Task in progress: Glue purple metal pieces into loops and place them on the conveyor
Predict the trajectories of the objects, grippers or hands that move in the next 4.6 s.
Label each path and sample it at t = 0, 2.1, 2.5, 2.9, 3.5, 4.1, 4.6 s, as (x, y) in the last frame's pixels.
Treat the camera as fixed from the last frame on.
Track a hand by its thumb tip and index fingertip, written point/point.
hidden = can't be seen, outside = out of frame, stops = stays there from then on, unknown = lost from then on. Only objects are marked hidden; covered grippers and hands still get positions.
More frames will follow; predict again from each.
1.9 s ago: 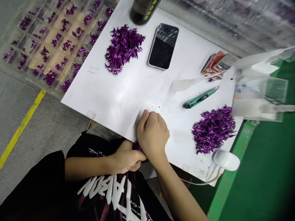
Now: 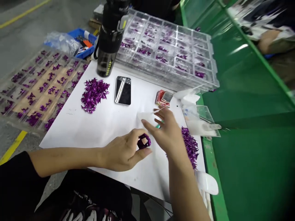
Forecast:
purple metal toy car shell: (144, 142) (130, 126) (134, 137) (135, 138) (126, 123) (131, 124) (129, 125)
small purple metal piece: hidden hidden hidden (104, 99) (141, 111) (141, 124) (132, 121)
left hand: (149, 149)/(149, 139) (140, 133)/(138, 121) (142, 149)/(141, 137) (142, 152)/(140, 139) (140, 130)/(134, 119) (141, 130)/(135, 118) (136, 131)/(134, 120)

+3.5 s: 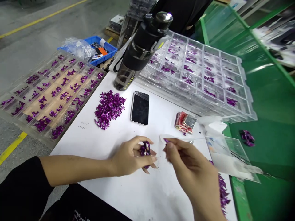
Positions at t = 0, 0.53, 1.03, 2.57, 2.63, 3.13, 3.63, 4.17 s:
purple metal toy car shell: (146, 151) (150, 154) (149, 153) (150, 161) (150, 161) (150, 162) stops
thin metal needle tool: (244, 161) (244, 161) (244, 161) hidden (261, 172) (219, 171) (186, 170) (182, 169)
small purple metal piece: (166, 141) (162, 154) (154, 150) hidden hidden hidden hidden hidden
left hand: (167, 168)/(155, 147) (165, 166)/(156, 145) (156, 162)/(154, 147) (155, 169)/(157, 157) (154, 168)/(156, 158) unknown
right hand: (165, 142)/(164, 139) (164, 158)/(160, 151) (155, 160)/(152, 151) unknown

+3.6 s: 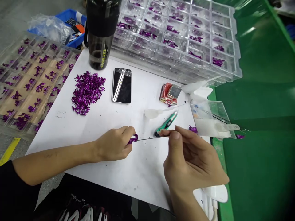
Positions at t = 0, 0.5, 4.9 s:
purple metal toy car shell: (240, 136) (240, 136) outside
left hand: (126, 142)/(132, 140) (129, 143)/(132, 140) (158, 164)/(157, 179)
right hand: (171, 131)/(178, 127) (168, 134)/(177, 128) (288, 187)/outside

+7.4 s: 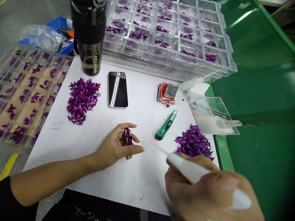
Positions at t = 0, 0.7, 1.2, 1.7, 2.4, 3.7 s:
purple metal toy car shell: (127, 138) (129, 145) (130, 149) (131, 149) (127, 137) (127, 142)
translucent white glue bottle: (203, 177) (141, 116) stops
small purple metal piece: hidden hidden (189, 138) (199, 145) (134, 131) hidden
left hand: (146, 147)/(136, 128) (144, 145)/(135, 135) (149, 154)/(138, 129) (150, 159)/(141, 138) (130, 127)/(133, 125) (134, 132)/(134, 132)
right hand: (203, 153)/(188, 156) (184, 137)/(176, 131) (191, 141)/(190, 140) (199, 147)/(200, 146) (137, 136)/(135, 135) (124, 137)/(123, 134)

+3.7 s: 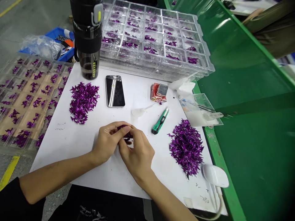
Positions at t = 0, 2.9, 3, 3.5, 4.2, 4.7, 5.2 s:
purple metal toy car shell: (127, 135) (125, 129) (125, 129) (129, 139) (128, 140) (125, 133) (125, 133)
translucent white glue bottle: (137, 112) (185, 136) (164, 115) (155, 114) (146, 112) stops
small purple metal piece: hidden hidden hidden hidden (97, 104) (130, 118) (136, 127)
left hand: (132, 126)/(132, 126) (139, 136)/(133, 123) (137, 135)/(134, 123) (138, 146)/(139, 139) (138, 150)/(130, 143) (139, 139)/(133, 128) (134, 129)/(130, 120)
right hand: (123, 132)/(122, 129) (177, 120)/(164, 116) (160, 113)/(159, 111) (116, 109)/(121, 113) (99, 106)/(98, 107) (132, 115)/(127, 115) (135, 130)/(134, 123)

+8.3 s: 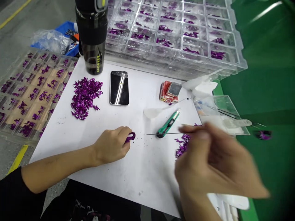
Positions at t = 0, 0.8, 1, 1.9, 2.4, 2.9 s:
purple metal toy car shell: (130, 137) (130, 137) (131, 142) (128, 140) (135, 136) (134, 143)
thin metal needle tool: (168, 133) (159, 135) (167, 137) (231, 121) (267, 112) hidden
left hand: (124, 139)/(130, 137) (125, 140)/(130, 136) (134, 143)/(133, 139) (136, 143)/(141, 134) (141, 143)/(142, 131) (147, 152)/(137, 132)
right hand: (194, 133)/(197, 121) (179, 131)/(188, 123) (200, 136)/(211, 127) unknown

